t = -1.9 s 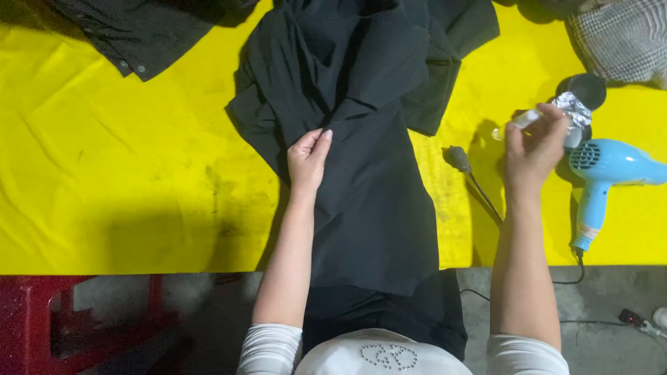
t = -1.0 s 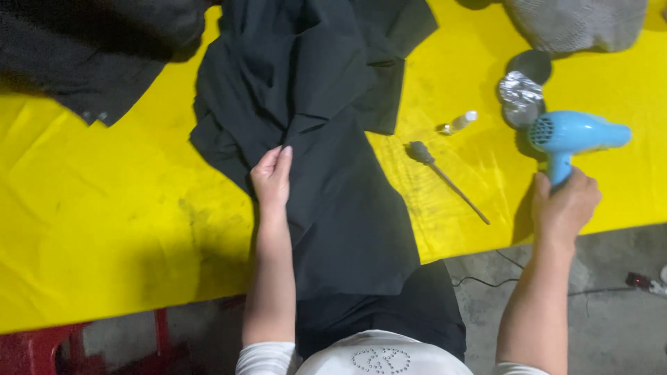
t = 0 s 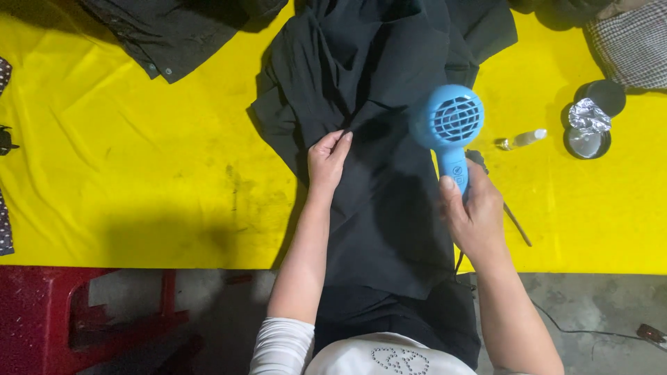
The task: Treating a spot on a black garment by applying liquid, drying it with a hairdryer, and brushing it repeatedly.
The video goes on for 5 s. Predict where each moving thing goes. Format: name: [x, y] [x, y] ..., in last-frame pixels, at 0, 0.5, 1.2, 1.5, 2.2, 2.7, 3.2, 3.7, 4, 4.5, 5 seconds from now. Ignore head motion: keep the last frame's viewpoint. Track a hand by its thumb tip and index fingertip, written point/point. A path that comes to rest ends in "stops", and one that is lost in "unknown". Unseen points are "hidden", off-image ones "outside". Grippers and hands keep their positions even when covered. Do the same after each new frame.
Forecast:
blue hairdryer: [450, 130] [450, 146] outside outside [633, 177] stops
long-handled gray brush: [507, 208] [507, 208] [507, 208] [507, 208] [512, 188] outside [657, 117] [536, 156] [452, 183] [444, 151] [430, 149]
left hand: [350, 138]/[355, 133] [349, 138]/[352, 134] [352, 137]/[351, 136] [354, 137]/[355, 135] [355, 139]/[358, 135] [355, 137]/[356, 134] [352, 138]/[351, 136] [353, 152]/[348, 140] [357, 192]/[338, 168] [339, 182]/[344, 181] [342, 183]/[346, 181]
right hand: [441, 175]/[445, 164] [449, 193]/[444, 186] [654, 209]/outside [631, 209]/[653, 225] [523, 207]/[523, 206] outside outside [607, 199]/[602, 190] [470, 226]/[463, 212] [454, 207]/[440, 176] [443, 206]/[429, 176]

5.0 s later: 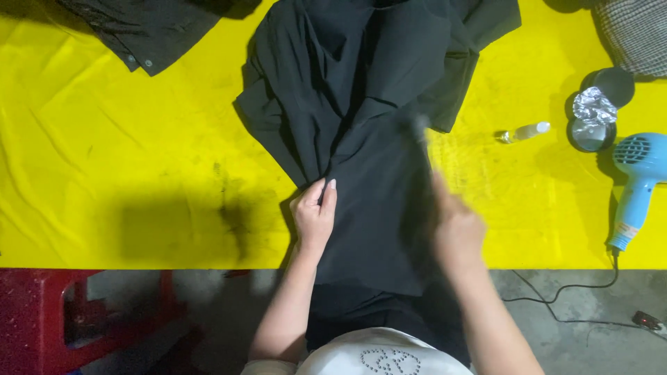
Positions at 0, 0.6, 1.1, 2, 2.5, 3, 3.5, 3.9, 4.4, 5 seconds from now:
long-handled gray brush: [425, 149] [385, 188] [437, 168] [417, 177] [437, 167] [452, 146] [456, 178] [451, 164] [446, 156] [508, 182]
left hand: [333, 182]/[337, 180] [331, 184]/[336, 180] [334, 184]/[338, 181] [338, 203]/[330, 192] [336, 214]/[335, 208] [327, 213]/[331, 211] [328, 215]/[333, 218] [333, 219]/[335, 217] [337, 219]/[340, 215] [338, 206]/[331, 192]
right hand: [440, 206]/[426, 174] [420, 232]/[399, 203] [458, 216]/[440, 183] [438, 224]/[422, 195] [454, 208]/[437, 176] [460, 199]/[443, 162] [461, 227]/[448, 194] [458, 213]/[442, 179] [453, 210]/[441, 176] [504, 217]/[503, 197]

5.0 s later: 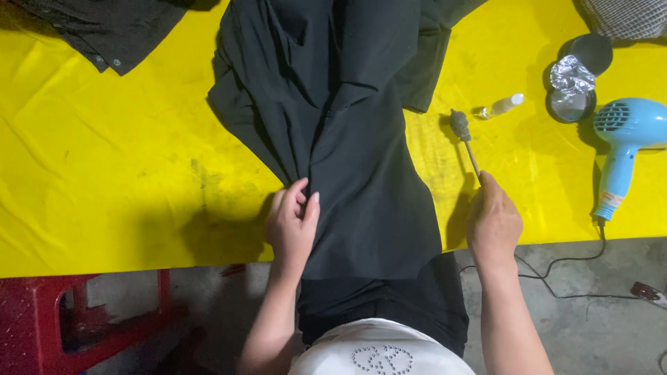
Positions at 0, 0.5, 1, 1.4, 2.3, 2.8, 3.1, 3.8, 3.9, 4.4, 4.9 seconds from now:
small clear spray bottle: [501, 106] [501, 106] [507, 105] [472, 147] [333, 144] [371, 123] [353, 130] [386, 130] [451, 105] [511, 103] [504, 106]
left hand: [314, 195]/[305, 181] [324, 163]/[314, 146] [322, 163]/[311, 145] [325, 157]/[312, 137] [312, 139]/[312, 135] [314, 140]/[312, 136] [314, 140]/[313, 137] stops
right hand: [483, 193]/[481, 173] [506, 166]/[521, 151] [495, 105]/[500, 96] [459, 159]/[473, 101] [346, 163]/[331, 141] [377, 138]/[364, 111] [357, 136]/[345, 115] [381, 148]/[381, 117] [439, 118]/[453, 87] [497, 105]/[518, 96] [579, 144]/[635, 126]

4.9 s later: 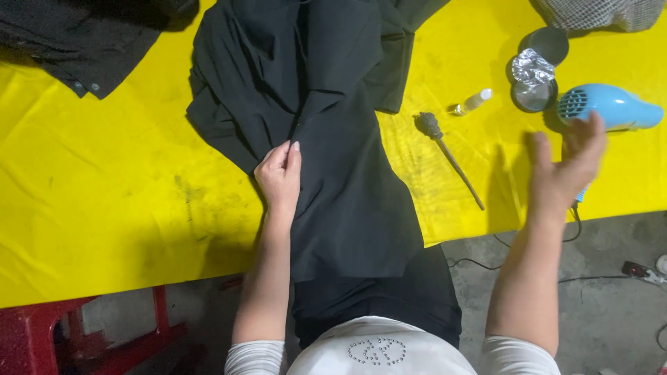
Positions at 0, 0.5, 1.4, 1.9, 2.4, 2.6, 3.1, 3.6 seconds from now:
blue hairdryer: [604, 110] [607, 118] [360, 156] [574, 144] [600, 122] [602, 120] [598, 116] [578, 126]
black garment: [317, 123] [317, 125] [302, 131] [309, 131] [317, 123] stops
right hand: [542, 133]/[589, 113] [579, 153]/[594, 161] [359, 201]/[362, 196] [537, 171]/[552, 155] [574, 152]/[600, 159] [572, 150]/[603, 157] [558, 150]/[603, 140] [457, 175]/[461, 169]

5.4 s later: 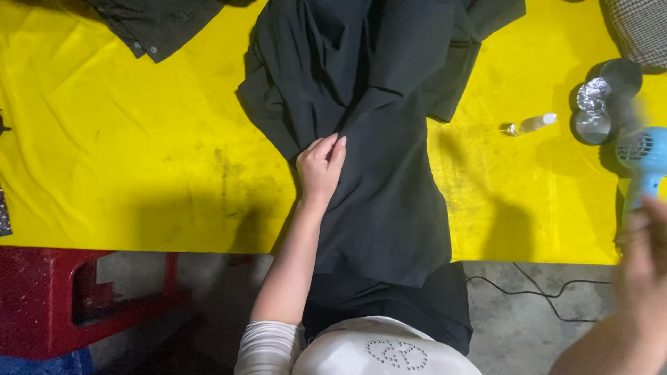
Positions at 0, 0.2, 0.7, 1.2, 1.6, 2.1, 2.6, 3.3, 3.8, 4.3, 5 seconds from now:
long-handled gray brush: [628, 130] [479, 189] [397, 178] [435, 129] [448, 116] [464, 158] [408, 170] [395, 145] [396, 152] [452, 155] [375, 178]
left hand: [342, 140]/[343, 136] [345, 142]/[345, 135] [348, 110]/[347, 102] [342, 114]/[343, 104] [343, 114]/[343, 104] [358, 177]/[333, 151] [338, 168]/[335, 164] [336, 170]/[333, 166] [336, 170]/[337, 171] [342, 186]/[331, 173] [347, 169]/[329, 146]
right hand: [636, 216]/[633, 199] [492, 234]/[490, 214] [428, 219]/[410, 193] [450, 172]/[444, 142] [462, 163]/[457, 131] [481, 196]/[477, 176] [440, 201]/[424, 187] [423, 192]/[407, 166] [427, 190]/[409, 168] [475, 194]/[465, 176] [399, 222]/[390, 195]

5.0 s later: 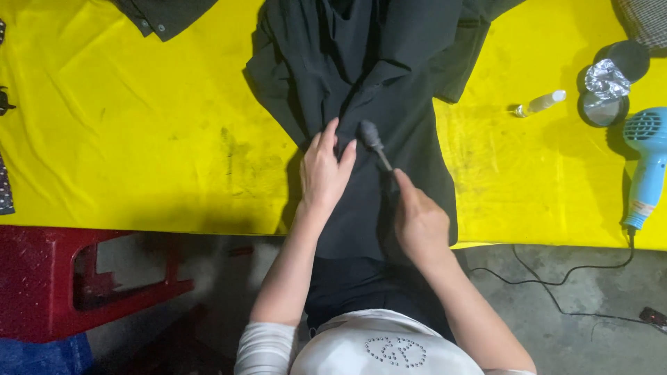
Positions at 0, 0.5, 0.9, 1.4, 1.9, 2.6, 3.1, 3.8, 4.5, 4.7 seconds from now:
long-handled gray brush: [381, 155] [371, 143] [380, 124] [394, 144] [422, 136] [395, 133] [419, 123] [383, 124] [465, 131] [409, 158]
left hand: [354, 144]/[337, 121] [340, 123]/[343, 120] stops
right hand: [405, 199]/[396, 172] [402, 185]/[382, 160] [407, 172]/[389, 144] [422, 188]/[405, 161] [447, 180]/[432, 152] [428, 176]/[406, 152] [443, 170]/[426, 142] [418, 165]/[397, 136] [486, 179]/[469, 148] [443, 202]/[423, 178]

